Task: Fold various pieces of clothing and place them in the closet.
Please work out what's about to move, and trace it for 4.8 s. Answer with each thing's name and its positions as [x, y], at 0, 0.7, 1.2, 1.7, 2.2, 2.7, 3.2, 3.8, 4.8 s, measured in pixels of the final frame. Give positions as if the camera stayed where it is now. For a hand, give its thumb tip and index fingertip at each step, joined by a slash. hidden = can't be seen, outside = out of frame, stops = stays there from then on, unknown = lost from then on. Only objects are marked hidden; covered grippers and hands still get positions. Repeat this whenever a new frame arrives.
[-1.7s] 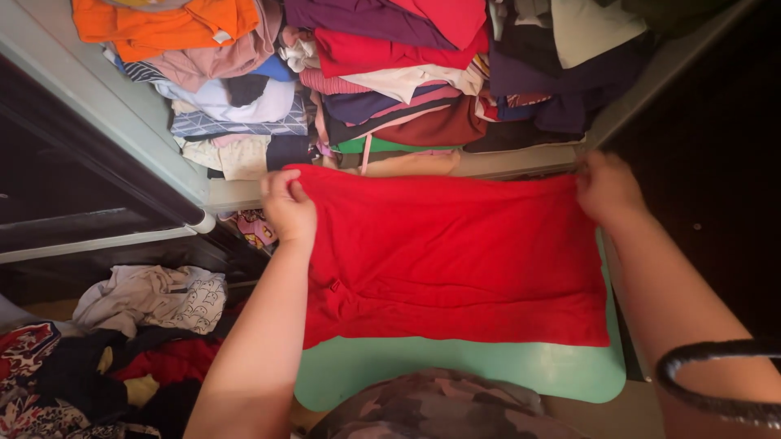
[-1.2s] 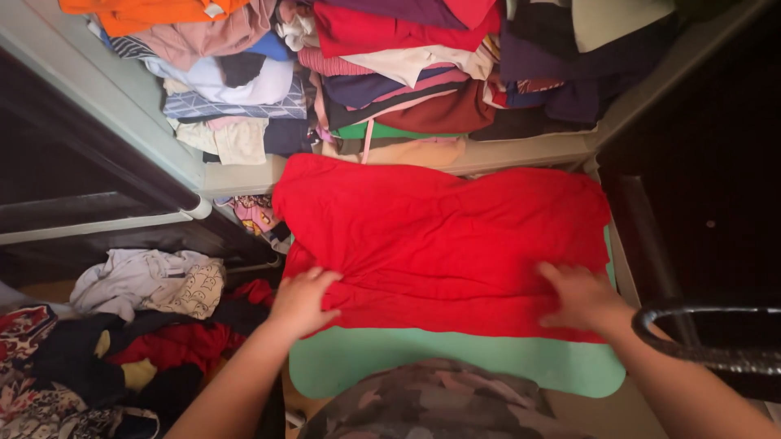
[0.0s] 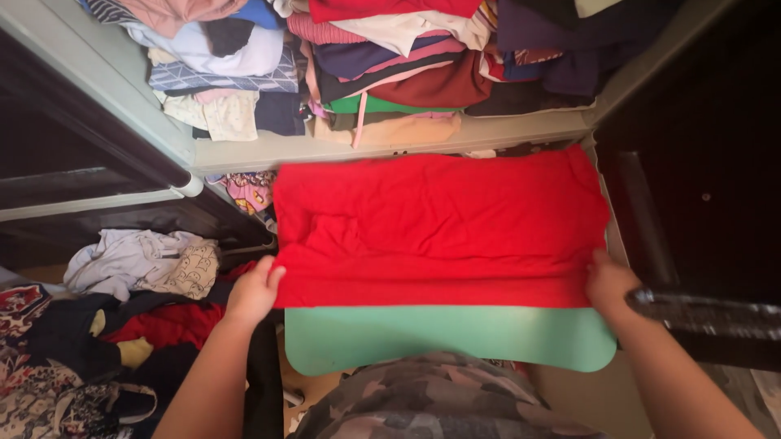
red T-shirt: [439, 232] [443, 235] [441, 237] [442, 229] [438, 232] [446, 235] [451, 259] [445, 265] [499, 250]
left hand: [281, 270]/[273, 262] [334, 246]/[329, 232] [307, 265]/[288, 249] [297, 226]/[282, 221] [286, 221]/[284, 214] [340, 193]/[330, 176] [304, 285]/[317, 262] [341, 283]/[349, 265] [406, 241]/[429, 241]
right hand: [595, 272]/[595, 259] [345, 255]/[341, 225] [356, 235]/[358, 227] [353, 220]/[347, 206] [452, 201]/[442, 177] [558, 165]/[552, 147] [567, 261]/[577, 249] [570, 255]/[594, 238] [619, 204]/[591, 189]

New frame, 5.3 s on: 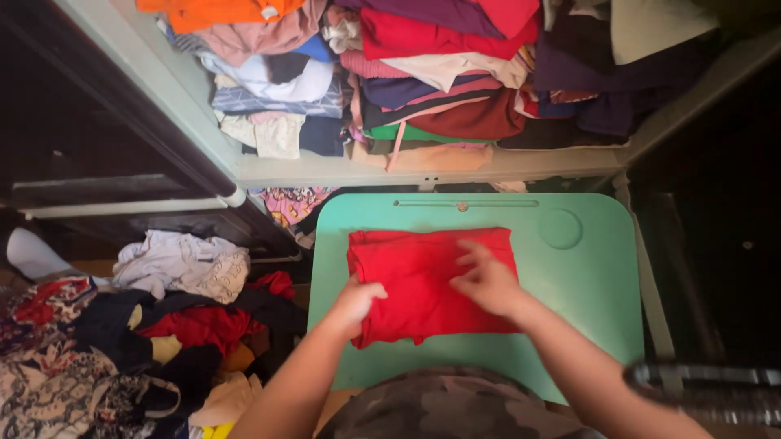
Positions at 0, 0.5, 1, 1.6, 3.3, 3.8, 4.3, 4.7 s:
red T-shirt: [430, 283] [433, 291] [424, 284] [427, 296] [344, 238] [318, 203] [314, 146] outside
left hand: [383, 291]/[384, 271] [371, 261]/[344, 247] [494, 334]/[502, 334] [483, 254]/[480, 249] unknown
right hand: [456, 283]/[461, 242] [497, 242]/[504, 233] [493, 233]/[496, 231] [488, 289]/[509, 271] [356, 304]/[354, 297] [397, 135]/[363, 142] [364, 115]/[356, 78] outside

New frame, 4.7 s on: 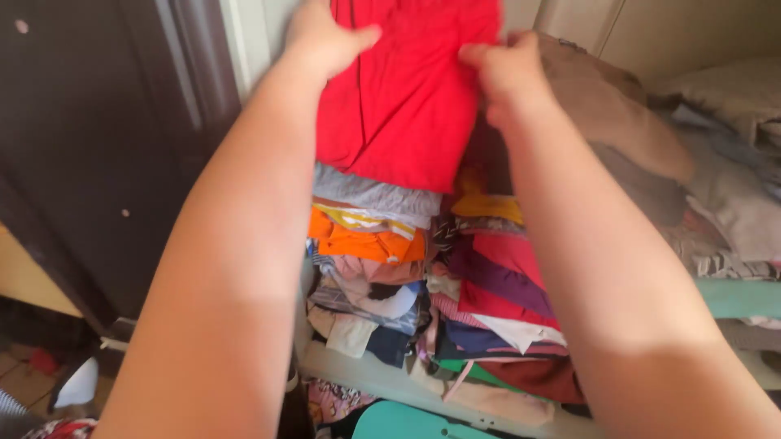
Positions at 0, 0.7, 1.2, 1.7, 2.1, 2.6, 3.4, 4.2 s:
red T-shirt: [400, 91] [383, 111] [405, 153] [390, 131] [386, 125] [365, 151] stops
left hand: [374, 35]/[352, 9] [425, 134]/[414, 106] [409, 107]/[400, 102] [394, 118]/[383, 106] [395, 169]/[380, 140] outside outside outside
right hand: [467, 47]/[503, 27] [404, 92]/[412, 70] [398, 116]/[414, 101] [397, 116]/[412, 98] [387, 184]/[402, 148] outside outside outside

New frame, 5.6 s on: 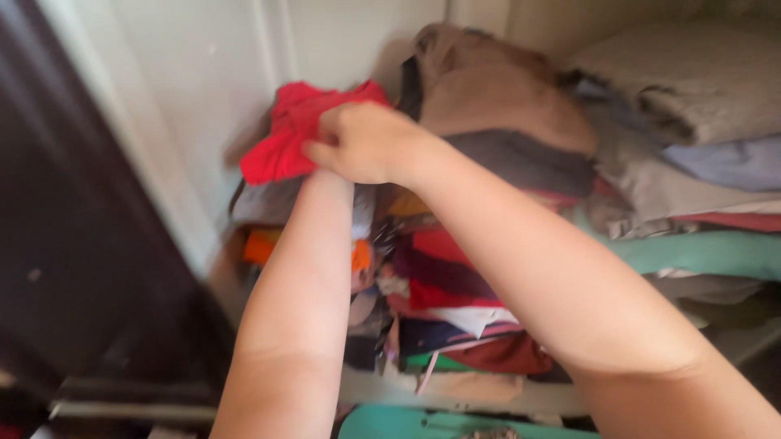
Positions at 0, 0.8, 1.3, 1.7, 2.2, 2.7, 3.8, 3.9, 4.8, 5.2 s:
red T-shirt: [307, 128] [449, 36] [495, 58] [474, 98] [484, 85] [484, 99] hidden hidden hidden hidden
cream paisley-print camisole: [491, 434] [491, 434] [491, 434] [491, 434] [491, 434] [491, 434] outside outside outside outside
left hand: [300, 111]/[328, 77] [308, 8]/outside outside [442, 55]/[375, 10] [495, 59]/[483, 49] [452, 399]/[453, 367] outside outside/[492, 425] [464, 412]/[475, 397] [375, 353]/[370, 346]
right hand: [310, 151]/[330, 143] outside outside [527, 60]/[562, 24] [510, 58]/[518, 41] [489, 383]/[489, 340] [533, 427]/[530, 413] outside/[507, 414] outside/[513, 417] [616, 436]/[613, 424]

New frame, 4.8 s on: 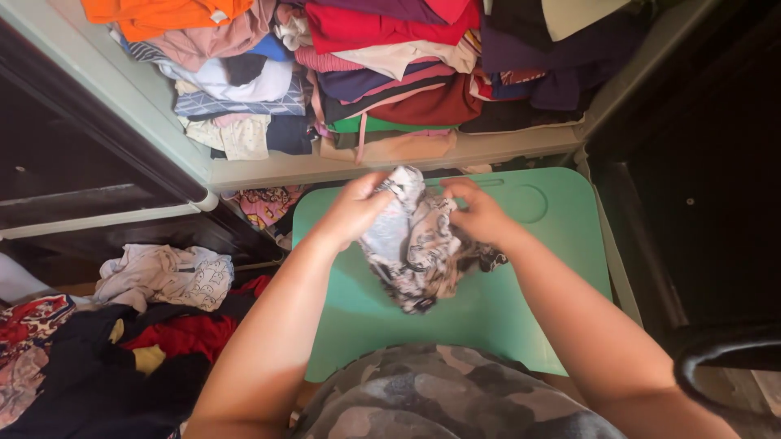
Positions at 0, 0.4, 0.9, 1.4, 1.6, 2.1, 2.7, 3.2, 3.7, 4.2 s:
cream paisley-print camisole: [421, 241] [409, 205] [418, 227] [437, 201] [494, 164] [449, 218] [450, 212] [470, 197] [447, 188] [420, 195]
left hand: [395, 197]/[406, 182] [294, 162]/[289, 157] [384, 242]/[370, 242] [337, 142]/[349, 141] [322, 93]/[334, 93] [370, 258]/[370, 256] [414, 223]/[410, 230] [371, 177]/[344, 136] [333, 162]/[328, 140] [295, 149]/[291, 143]
right hand: [450, 216]/[445, 194] [537, 189]/[535, 180] [493, 224]/[507, 219] [597, 138]/[588, 142] [638, 149]/[638, 156] [419, 287]/[402, 264] [539, 200]/[555, 200] [621, 142]/[617, 139] [596, 148]/[612, 117] [564, 167]/[554, 155]

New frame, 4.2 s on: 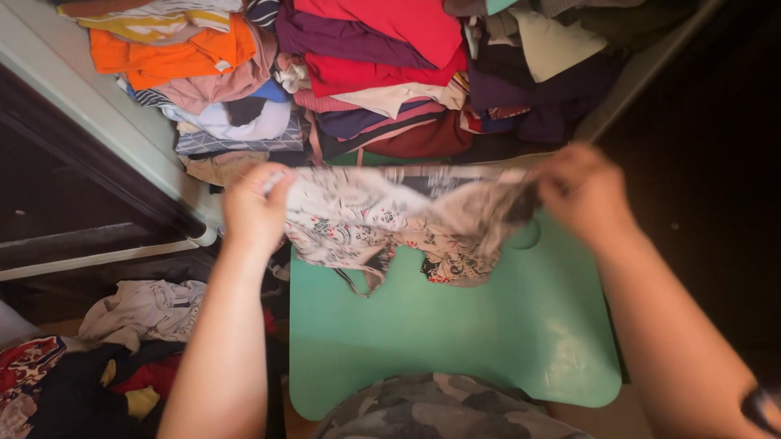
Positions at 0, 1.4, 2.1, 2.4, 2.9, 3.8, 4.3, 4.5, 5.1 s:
cream paisley-print camisole: [409, 219] [434, 289] [429, 309] [428, 293] [441, 277] [442, 256] [440, 255] [444, 247] [441, 248]
left hand: [292, 180]/[289, 175] [351, 221]/[349, 219] [339, 263]/[324, 219] [330, 244]/[320, 227] [371, 350]/[353, 337] [358, 308]/[358, 303] [356, 297]/[359, 292] [356, 277]/[359, 271] [412, 263]/[402, 230]
right hand: [543, 191]/[533, 180] [532, 201]/[529, 190] [507, 253]/[522, 229] [529, 222]/[540, 211] [507, 337]/[521, 300] [524, 319]/[515, 302] [538, 300]/[528, 288] [546, 265]/[535, 254] [515, 241]/[563, 225]

